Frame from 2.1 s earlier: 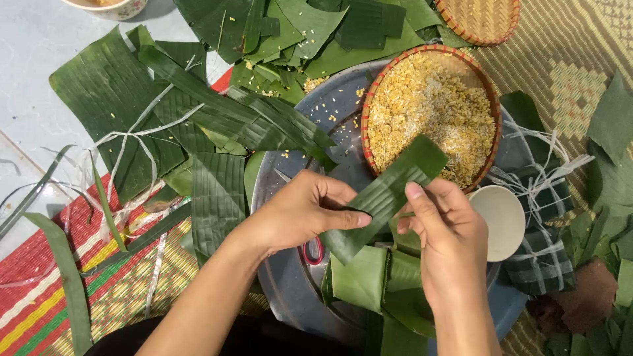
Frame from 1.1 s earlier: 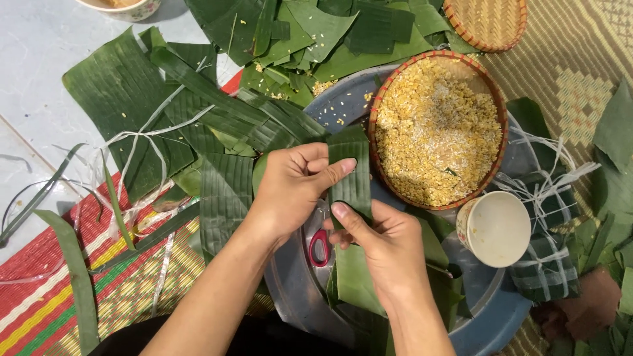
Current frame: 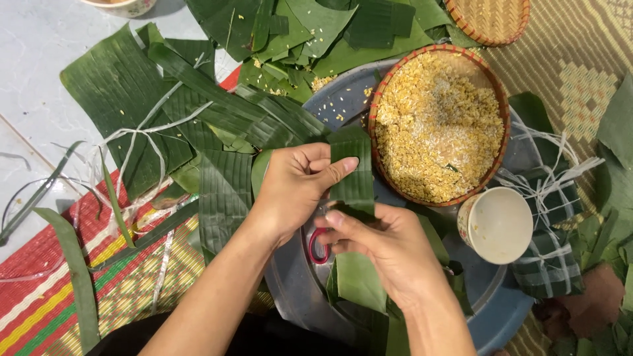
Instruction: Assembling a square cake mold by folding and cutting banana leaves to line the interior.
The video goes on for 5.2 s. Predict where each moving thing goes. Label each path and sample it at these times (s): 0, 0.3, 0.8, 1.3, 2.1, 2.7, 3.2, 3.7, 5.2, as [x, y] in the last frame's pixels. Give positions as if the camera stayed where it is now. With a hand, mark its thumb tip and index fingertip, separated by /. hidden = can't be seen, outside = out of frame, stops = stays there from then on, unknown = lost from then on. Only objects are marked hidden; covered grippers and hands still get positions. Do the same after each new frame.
wide banana leaf strip: [351, 176] [350, 175] [350, 177] [342, 160] [315, 145] [311, 116] [288, 118] [284, 113] [254, 99]
red-handled scissors: [322, 227] [322, 227] [322, 227] [322, 227] [322, 227] [322, 227] [335, 210] [329, 199] [390, 233]
left hand: [349, 165]/[321, 186] [347, 163]/[323, 184] [349, 168]/[325, 187] [338, 163]/[347, 158] [311, 167]/[328, 154] [312, 132]/[316, 121] [297, 129]/[283, 127] [297, 124]/[292, 113] [276, 112]/[266, 89]
right hand: [336, 222]/[328, 216] [355, 221]/[347, 229] [348, 212]/[342, 206] [336, 230]/[329, 229] outside/[625, 86] [347, 244]/[358, 214] [327, 239]/[356, 212] [304, 217]/[343, 206] [334, 256]/[351, 206]

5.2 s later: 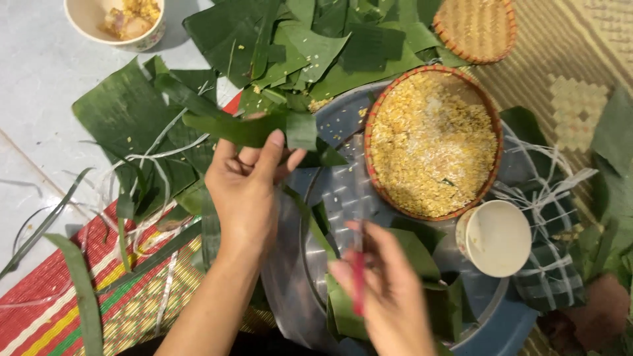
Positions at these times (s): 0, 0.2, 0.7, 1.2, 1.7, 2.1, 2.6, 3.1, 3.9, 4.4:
wide banana leaf strip: [252, 129] [275, 139] [281, 145] [280, 135] [299, 138] [309, 149] [316, 152] [316, 153] [304, 152] [343, 175]
red-handled scissors: [358, 252] [335, 206] [329, 196] [342, 203] [320, 222] [329, 209] [335, 203] [338, 203] [346, 223] [417, 193]
left hand: [273, 140]/[264, 119] [294, 150]/[284, 125] [306, 154]/[294, 129] [295, 149]/[289, 174] [312, 158]/[318, 154] [324, 166]/[319, 174] [331, 170]/[324, 176] [331, 169]/[323, 179] [325, 170]/[317, 180] [359, 208]/[360, 193]
right hand: [334, 274]/[349, 225] [319, 241]/[325, 203] [318, 229]/[327, 195] [325, 236]/[335, 201] [304, 261]/[313, 225] [316, 244]/[326, 206] [320, 238]/[330, 203] [321, 239]/[332, 204] [329, 249]/[337, 227] [372, 216]/[394, 186]

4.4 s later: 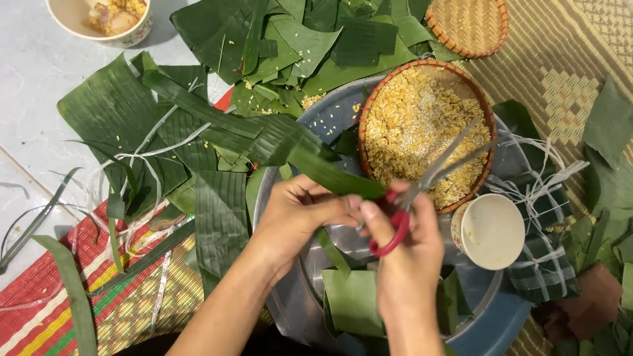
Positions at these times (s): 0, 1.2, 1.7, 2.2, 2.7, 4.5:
wide banana leaf strip: [336, 175] [352, 197] [314, 196] [322, 170] [347, 187] [362, 219]
red-handled scissors: [413, 196] [366, 243] [361, 250] [351, 262] [352, 240] outside
left hand: [353, 208]/[354, 193] [348, 206]/[349, 195] [327, 200]/[330, 196] [312, 180]/[309, 172] [330, 190]/[332, 194] [361, 215]/[350, 233]
right hand: [366, 216]/[387, 186] [341, 282]/[352, 247] [341, 279]/[349, 254] [326, 297]/[337, 258] [328, 281]/[340, 243] outside

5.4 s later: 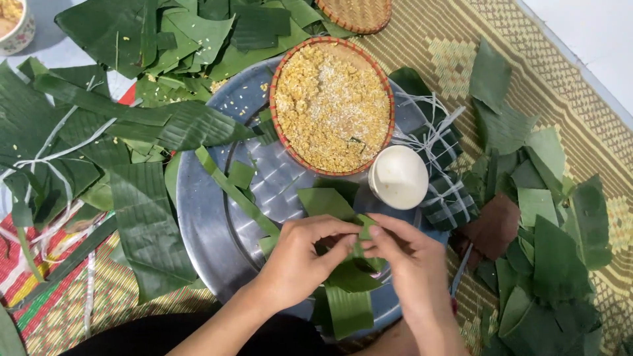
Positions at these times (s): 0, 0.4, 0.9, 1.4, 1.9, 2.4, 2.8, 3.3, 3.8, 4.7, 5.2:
small cut banana leaf piece: [265, 129] [265, 129] [265, 129] [265, 129] [265, 129] [265, 129] [265, 129] [265, 129] [265, 129] [276, 129] [436, 284]
left hand: [347, 242]/[357, 232] [329, 238]/[330, 221] [318, 242]/[322, 241] [316, 248]/[323, 244] [320, 243]/[326, 237] [317, 228]/[322, 212] [316, 222]/[317, 215] [317, 223]/[317, 215] [314, 226]/[320, 214] [327, 227]/[324, 200] [372, 292]/[371, 281]
right hand: [373, 234]/[367, 217] [388, 245]/[389, 234] [363, 231]/[363, 221] [364, 234]/[364, 226] [357, 234]/[355, 230] [370, 241]/[378, 226] [359, 229]/[362, 220] [351, 228]/[359, 215] [363, 240]/[373, 233] [262, 125]/[260, 119] [456, 287]/[444, 283]

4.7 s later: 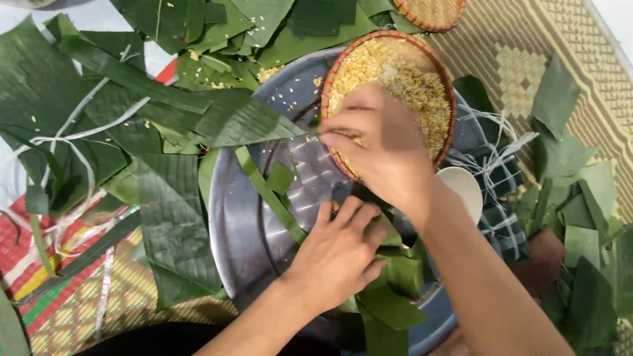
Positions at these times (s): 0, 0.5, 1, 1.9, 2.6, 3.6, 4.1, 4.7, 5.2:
small cut banana leaf piece: [316, 126] [477, 324] [420, 290] [413, 259] [416, 266] [419, 284] [418, 282] stops
left hand: [378, 260]/[377, 229] [420, 341]/[420, 327] [394, 312]/[409, 294] [398, 307]/[413, 284] [398, 306]/[402, 300] [399, 299]/[407, 289] [398, 298]/[407, 288] [395, 298]/[400, 296] [395, 299]/[397, 295]
right hand: [326, 139]/[325, 131] [508, 343]/[491, 333] [428, 303]/[438, 287] [423, 261]/[420, 259] [429, 259]/[423, 253] [423, 304]/[413, 314] [424, 297]/[409, 305] [428, 300]/[416, 311] [405, 307]/[412, 301]

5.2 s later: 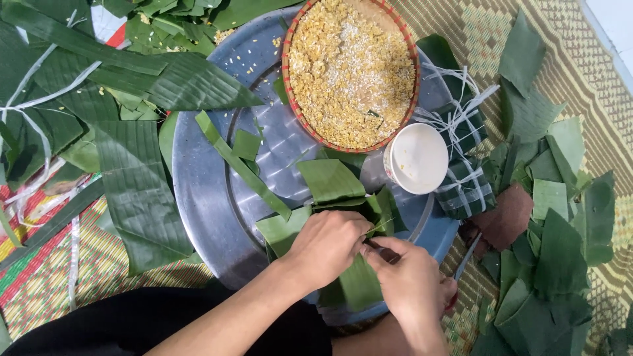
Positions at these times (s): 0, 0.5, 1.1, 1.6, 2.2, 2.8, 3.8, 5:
left hand: [354, 244]/[356, 240] [351, 237]/[354, 240] [354, 238]/[356, 240] [353, 237]/[355, 239] [350, 239]/[359, 236] [349, 240]/[357, 238] [355, 273]/[344, 253] [374, 285]/[350, 241]
right hand: [366, 253]/[374, 249] [379, 258]/[375, 242] [376, 249]/[372, 241] [391, 240]/[384, 232] [394, 247]/[398, 217] [384, 243]/[383, 252] [391, 250]/[396, 253] [382, 246]/[393, 224]

